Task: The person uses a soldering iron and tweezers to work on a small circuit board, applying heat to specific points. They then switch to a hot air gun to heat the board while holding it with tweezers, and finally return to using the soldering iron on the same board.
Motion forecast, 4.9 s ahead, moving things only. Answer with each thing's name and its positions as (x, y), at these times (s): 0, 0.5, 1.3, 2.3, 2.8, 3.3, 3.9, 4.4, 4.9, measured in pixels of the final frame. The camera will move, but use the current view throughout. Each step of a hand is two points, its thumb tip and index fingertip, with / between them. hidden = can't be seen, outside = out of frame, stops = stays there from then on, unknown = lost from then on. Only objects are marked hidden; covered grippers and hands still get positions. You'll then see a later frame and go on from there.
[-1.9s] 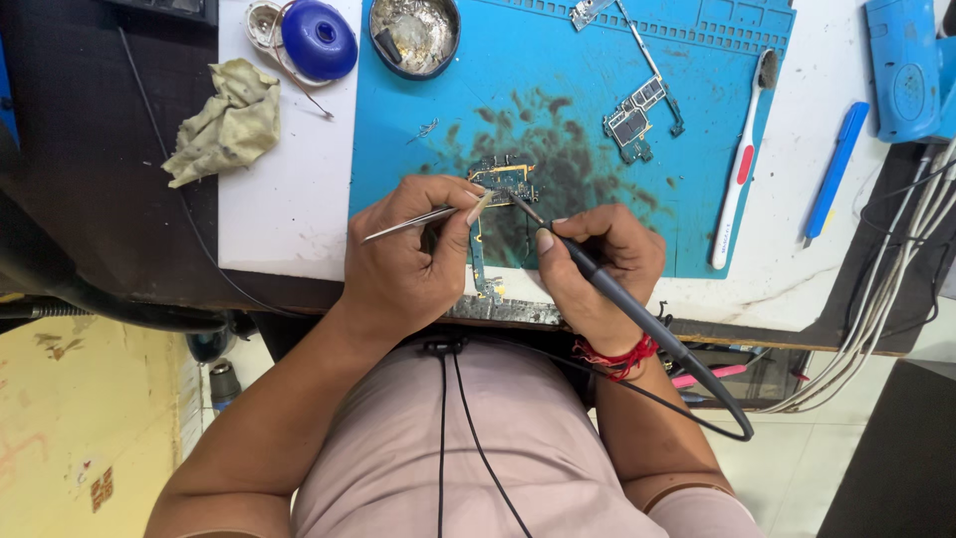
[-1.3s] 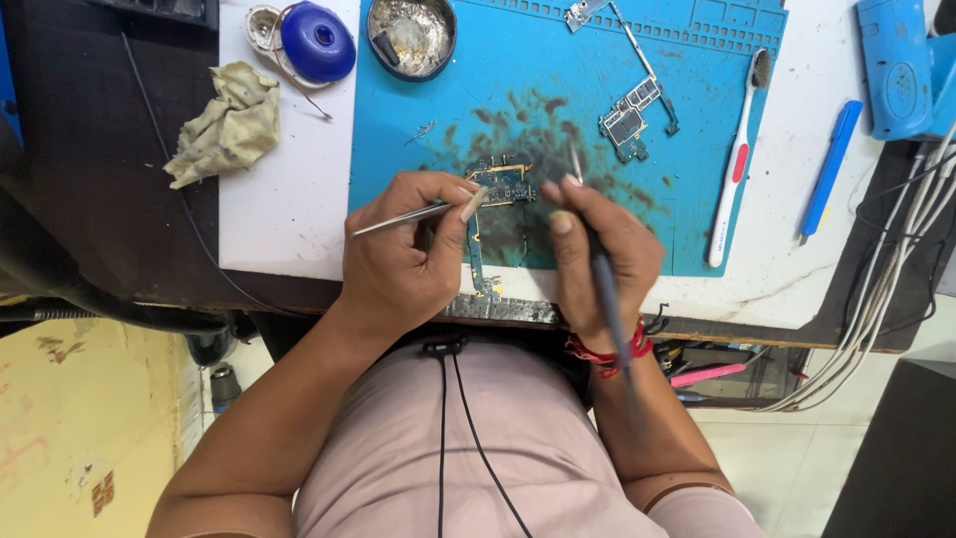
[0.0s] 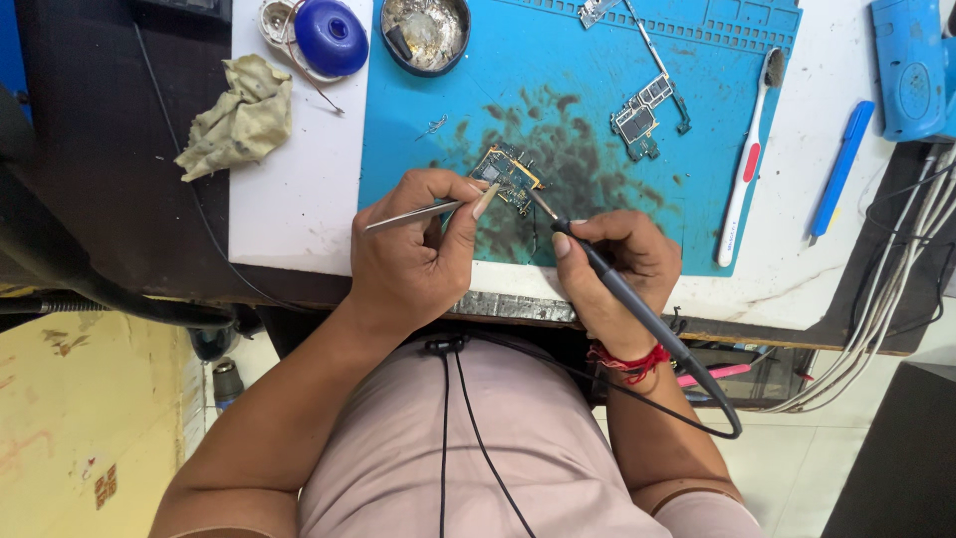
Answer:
grey soldering iron: (612, 281) (607, 282) (603, 281) (603, 280) (611, 280) (616, 283) (623, 286) (582, 265) (565, 262)
metal tweezers: (429, 211) (427, 213) (425, 212) (426, 211) (576, 29) (486, 121) (395, 213) (344, 207) (365, 228)
left hand: (480, 197)/(464, 192) (476, 196)/(462, 193) (477, 197)/(461, 192) (477, 197)/(461, 191) (519, 55)/(499, 54) unknown
right hand: (564, 237)/(582, 232) (549, 240)/(569, 235) (546, 241)/(564, 236) (548, 238)/(565, 235) (555, 231)/(572, 228) (559, 232)/(576, 228) (567, 237)/(579, 234) (539, 233)/(578, 174) (529, 230)/(561, 175)

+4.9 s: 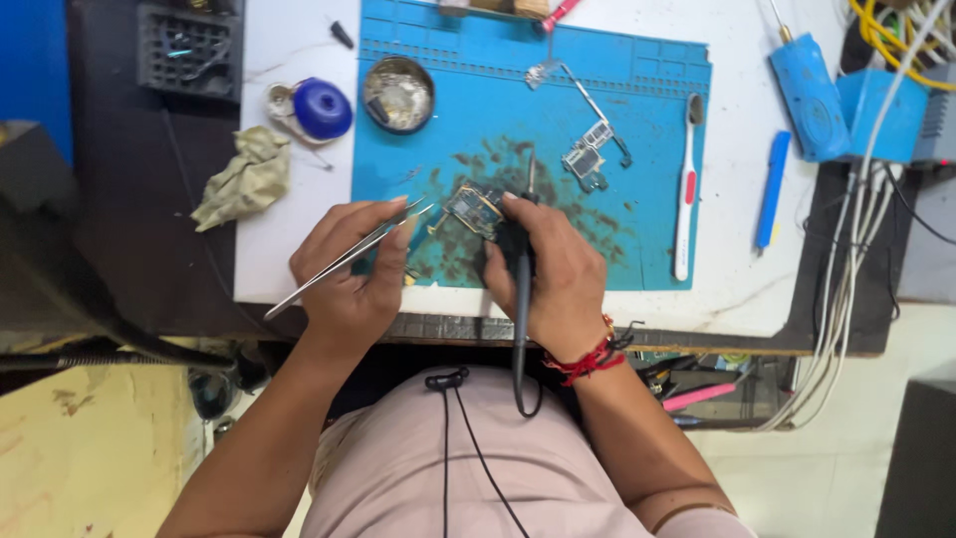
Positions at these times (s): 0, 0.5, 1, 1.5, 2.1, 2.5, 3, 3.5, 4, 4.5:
grey soldering iron: (524, 272) (526, 263) (510, 261) (530, 267) (553, 289) stops
metal tweezers: (348, 257) (367, 258) (391, 273) (369, 272) (392, 252) stops
left hand: (407, 224)/(399, 202) (425, 237)/(418, 215) (438, 241)/(432, 220) (422, 227)/(412, 218) (439, 230)/(428, 222) stops
right hand: (492, 249)/(510, 199) (489, 247)/(516, 196) (475, 247)/(492, 184) (482, 240)/(505, 179) (504, 249)/(516, 241) stops

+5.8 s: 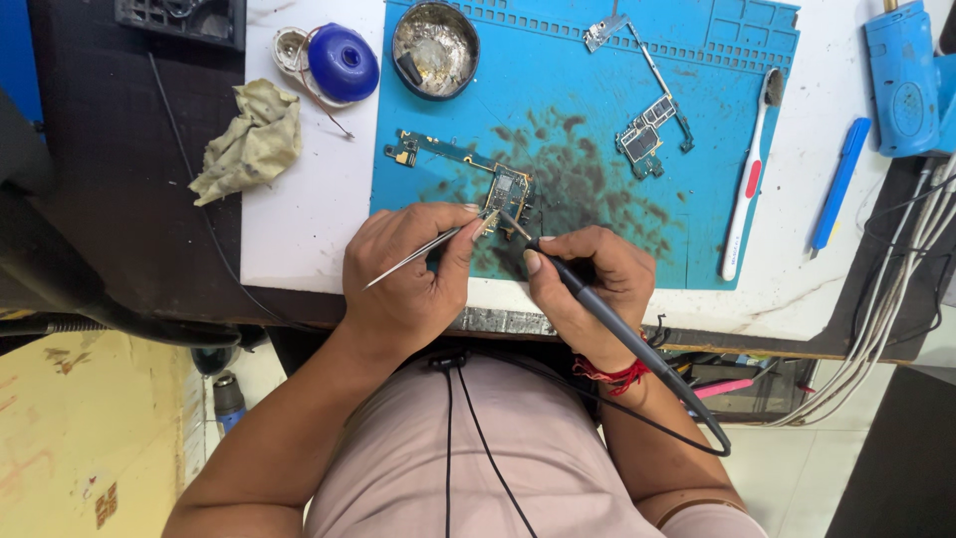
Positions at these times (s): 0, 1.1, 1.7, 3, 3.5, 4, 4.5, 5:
grey soldering iron: (592, 302) (590, 301) (591, 301) (594, 303) (594, 302) (592, 300) (599, 300) (541, 270)
metal tweezers: (426, 247) (427, 247) (429, 246) (431, 246) (432, 248) (432, 247) (434, 246) (380, 243)
left hand: (477, 225)/(467, 218) (477, 224)/(467, 219) (479, 225)/(468, 219) (480, 225)/(470, 218) (482, 225)/(470, 220) (482, 225)/(471, 218) (483, 227)/(473, 220) (451, 217)/(439, 209)
right hand: (533, 254)/(547, 248) (532, 253)/(547, 246) (534, 252)/(546, 246) (538, 254)/(550, 247) (535, 252)/(549, 248) (535, 252)/(548, 246) (544, 249)/(555, 237) (477, 241)/(560, 169)

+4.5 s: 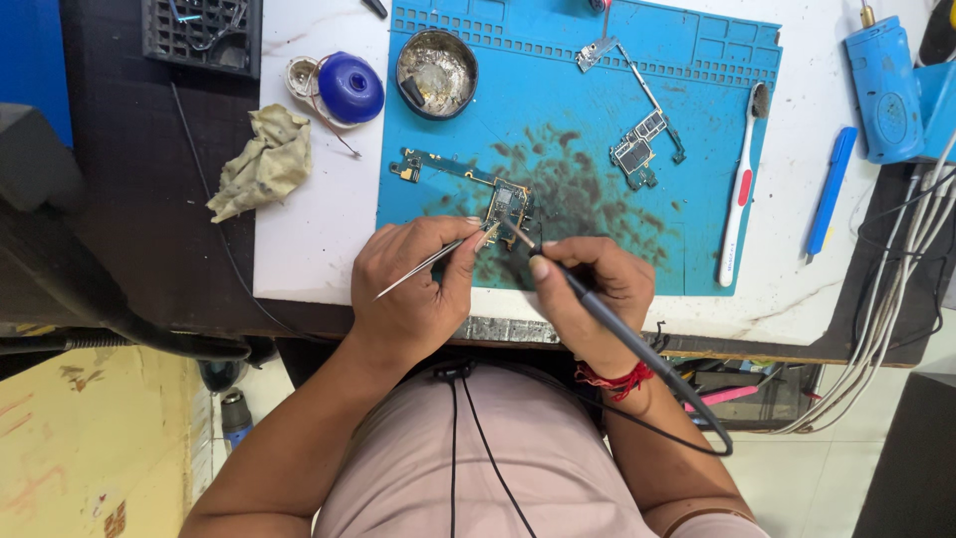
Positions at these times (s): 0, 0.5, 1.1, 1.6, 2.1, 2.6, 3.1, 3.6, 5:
grey soldering iron: (595, 305) (536, 278) (590, 315) (573, 317) stops
metal tweezers: (433, 257) (382, 255) (424, 262) (434, 259) stops
left hand: (480, 237)/(470, 231) (449, 229)/(437, 221) (476, 239)/(465, 222) stops
right hand: (539, 258)/(550, 246) (474, 252)/(550, 181) (555, 265)/(561, 232) (530, 268)/(548, 266) stops

